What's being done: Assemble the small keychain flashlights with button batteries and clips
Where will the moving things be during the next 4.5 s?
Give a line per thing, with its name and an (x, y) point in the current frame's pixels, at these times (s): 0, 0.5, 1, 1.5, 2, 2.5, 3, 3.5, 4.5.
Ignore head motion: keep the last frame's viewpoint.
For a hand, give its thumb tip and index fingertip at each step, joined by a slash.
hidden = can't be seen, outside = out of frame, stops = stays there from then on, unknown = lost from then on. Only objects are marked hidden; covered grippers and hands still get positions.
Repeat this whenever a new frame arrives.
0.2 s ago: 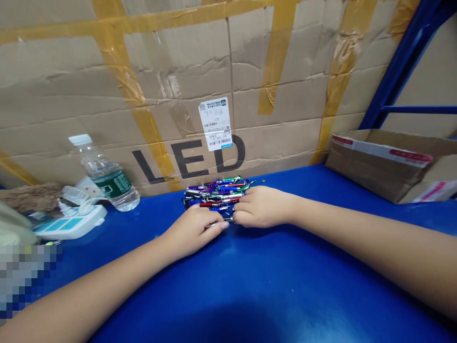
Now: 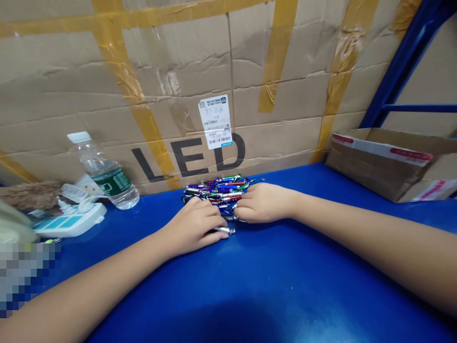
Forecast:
silver keychain flashlight: (220, 229) hidden hidden hidden (182, 222) (182, 222) (182, 222) (182, 222) hidden
black keychain flashlight: hidden hidden hidden hidden hidden (189, 204) (187, 204) (182, 205) (220, 213)
small silver button batteries: hidden (233, 234) (233, 234) (212, 243) hidden hidden hidden (212, 257) (212, 257)
left hand: (228, 235)/(225, 230) (223, 224)/(228, 224) (217, 222)/(221, 222) (196, 223)/(189, 222) (188, 201)/(186, 202) (185, 206)/(191, 199) (183, 207)/(187, 204) (179, 209)/(179, 206) (223, 234)/(219, 214)
right hand: (240, 212)/(245, 211) (240, 209)/(243, 209) (239, 211)/(242, 210) (222, 235)/(225, 237) (228, 265)/(234, 258) (231, 256)/(231, 263) (222, 242)/(226, 246) (220, 239)/(218, 242) (228, 190)/(229, 204)

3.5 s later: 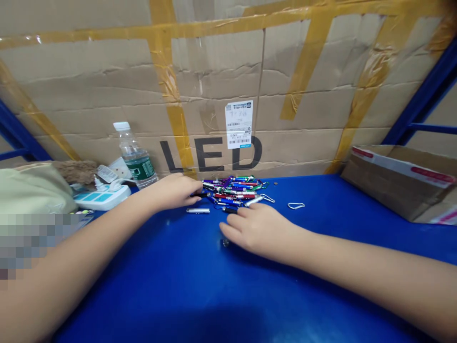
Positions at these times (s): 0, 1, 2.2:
black keychain flashlight: (200, 194) (241, 202) (234, 216)
left hand: (198, 198)/(197, 196) (245, 219)/(240, 204) (233, 228)/(243, 215)
right hand: (235, 227)/(232, 230) (249, 184)/(249, 197) (244, 207)/(244, 206)

